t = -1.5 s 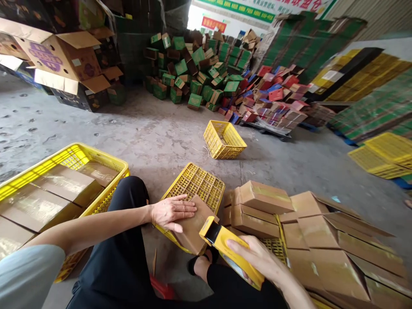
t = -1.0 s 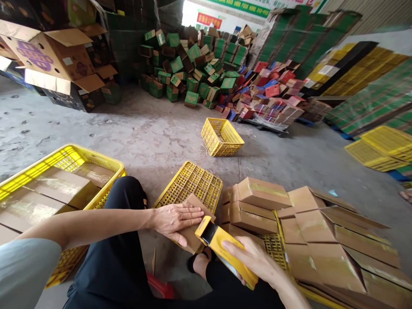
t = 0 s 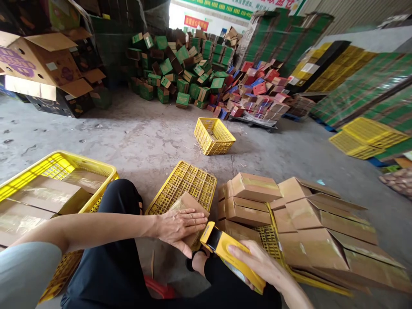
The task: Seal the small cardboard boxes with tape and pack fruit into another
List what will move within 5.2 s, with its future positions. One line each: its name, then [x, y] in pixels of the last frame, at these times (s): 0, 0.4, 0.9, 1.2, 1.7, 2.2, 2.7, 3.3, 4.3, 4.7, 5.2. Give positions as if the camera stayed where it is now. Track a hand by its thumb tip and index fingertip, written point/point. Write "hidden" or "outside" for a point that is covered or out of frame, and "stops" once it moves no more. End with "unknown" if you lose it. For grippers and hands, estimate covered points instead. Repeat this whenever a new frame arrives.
yellow tape dispenser: [230, 254] [231, 254] [232, 262] [224, 256] [212, 252] [212, 241] [189, 217] [187, 212] [192, 214] [191, 214] [199, 220]
small brown cardboard box: [188, 222] [188, 218] [187, 219] [186, 222] [178, 217] [193, 236] [181, 221] [182, 219] [185, 219] [184, 219] [187, 221]
left hand: [190, 257]/[207, 225] [188, 253]/[205, 223] [187, 254]/[204, 221] [188, 218]/[192, 197] [176, 195]/[177, 205] [168, 197]/[180, 208] [159, 190]/[165, 195] [169, 212]/[173, 194] [175, 230]/[178, 199] [174, 232]/[178, 199] [176, 234]/[180, 202]
right hand: [227, 245]/[231, 254] [230, 245]/[233, 258] [229, 251]/[231, 260] [219, 245]/[224, 256] [207, 240]/[214, 251] [206, 231]/[217, 242] [185, 209]/[190, 222] [181, 202]/[186, 211] [187, 206]/[192, 216] [187, 208]/[192, 216] [195, 213]/[200, 221]

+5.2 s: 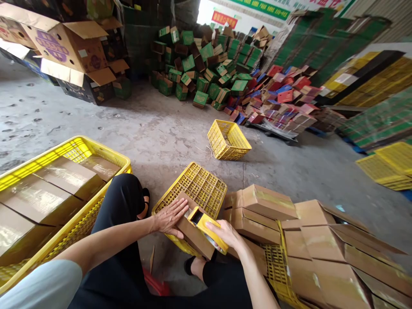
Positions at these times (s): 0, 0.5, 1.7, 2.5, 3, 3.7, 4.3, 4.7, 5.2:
yellow tape dispenser: [208, 229] [207, 229] [209, 230] [213, 236] [217, 239] [219, 243] [222, 247] [222, 249] [230, 257]
left hand: [182, 239]/[190, 206] [185, 241]/[192, 208] [185, 240]/[192, 208] [185, 239]/[191, 207] [187, 248]/[197, 214] [186, 243]/[198, 215] [190, 250]/[204, 221] [192, 253]/[206, 225] [193, 254]/[207, 226]
right hand: [205, 222]/[209, 231] [205, 222]/[208, 231] [204, 221]/[208, 232] [207, 224]/[214, 240] [212, 229]/[217, 242] unknown

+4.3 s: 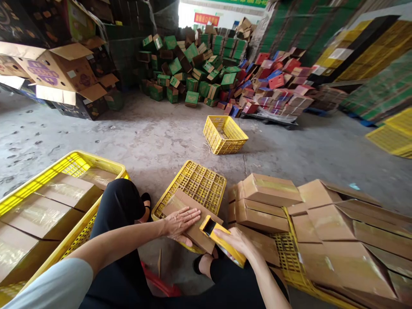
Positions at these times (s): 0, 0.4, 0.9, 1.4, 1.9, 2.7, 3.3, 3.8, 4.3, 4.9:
yellow tape dispenser: [221, 239] [222, 241] [231, 248] [230, 250] [239, 257] [248, 266] [245, 264] [248, 268] [248, 269] [236, 257]
right hand: [216, 230]/[224, 246] [216, 232]/[224, 247] [224, 238]/[232, 251] [224, 239]/[231, 254] [231, 249]/[240, 261] [238, 252]/[244, 268] [238, 254]/[248, 269] [242, 256]/[250, 272] [239, 258]/[249, 275] [228, 247]/[238, 262]

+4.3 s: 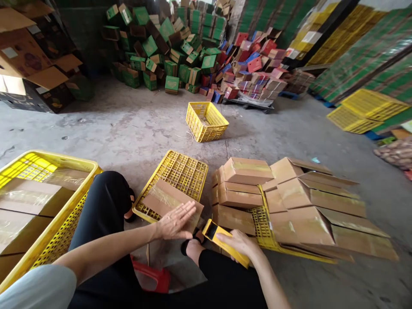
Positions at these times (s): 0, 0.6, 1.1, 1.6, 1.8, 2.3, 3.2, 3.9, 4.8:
yellow tape dispenser: [226, 242] [216, 233] [211, 237] [189, 220] [182, 210] [185, 213] [190, 223] hidden hidden
small brown cardboard box: [174, 208] [173, 210] [172, 212] [168, 212] [142, 212] [155, 209] [159, 211] [150, 201] [150, 201]
right hand: [218, 234]/[227, 247] [208, 226]/[217, 238] [202, 231]/[216, 242] [182, 209]/[195, 225] [172, 200]/[186, 216] [176, 202]/[190, 221] [179, 213]/[194, 225] unknown

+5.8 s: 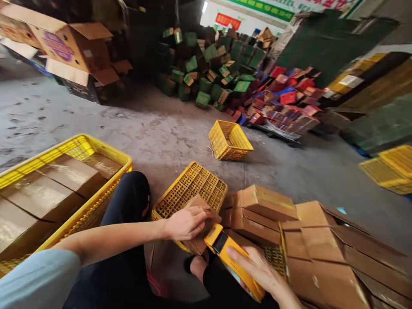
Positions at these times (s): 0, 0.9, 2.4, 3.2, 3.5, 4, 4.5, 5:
yellow tape dispenser: [234, 260] [237, 276] [190, 207] [194, 217] [197, 221] [202, 228] [207, 235] [204, 239]
small brown cardboard box: [200, 225] [198, 230] [185, 222] [193, 231] [196, 237] [200, 240] [199, 238] [198, 243]
left hand: [205, 225]/[216, 217] [199, 256]/[219, 240] [177, 179]/[186, 183] [175, 191]/[184, 194] [179, 202]/[183, 200] [188, 204]/[194, 199] [192, 214]/[197, 202] [189, 234]/[196, 211]
right hand: [226, 248]/[232, 263] [231, 260]/[238, 280] [185, 196]/[188, 209] [189, 207]/[191, 219] [194, 212]/[197, 228] [198, 215]/[199, 229] [203, 223]/[203, 236] [201, 227]/[204, 241]

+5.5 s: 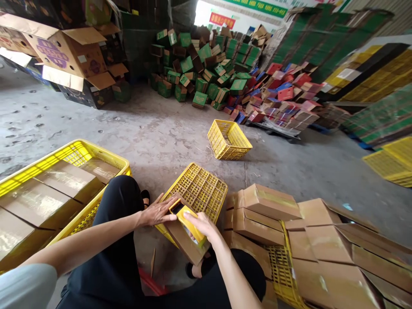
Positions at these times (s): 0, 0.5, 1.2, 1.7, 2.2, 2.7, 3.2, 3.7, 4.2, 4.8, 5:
yellow tape dispenser: [187, 221] [191, 225] [193, 230] [200, 238] [206, 248] [210, 253] [211, 258] [216, 263] [215, 266] [200, 235] [201, 234]
small brown cardboard box: [185, 229] [186, 229] [186, 231] [187, 235] [186, 233] [188, 232] [188, 232] [189, 232] [187, 233] [180, 208] [180, 206]
left hand: [177, 219]/[182, 199] [178, 217]/[182, 202] [180, 225]/[184, 204] [180, 233]/[184, 203] [178, 247]/[188, 211] [180, 246]/[190, 214] [184, 262]/[196, 224] [187, 262]/[199, 228] [189, 269]/[203, 235] [181, 234]/[192, 209] [182, 236]/[194, 211]
right hand: [186, 213]/[187, 226] [186, 212]/[188, 227] [189, 219]/[190, 232] [195, 226]/[199, 242] [201, 235]/[204, 252] [204, 240]/[207, 256] [205, 244]/[209, 264] [209, 247]/[213, 268] [210, 250]/[213, 272] [196, 221]/[197, 237] [198, 222]/[198, 238]

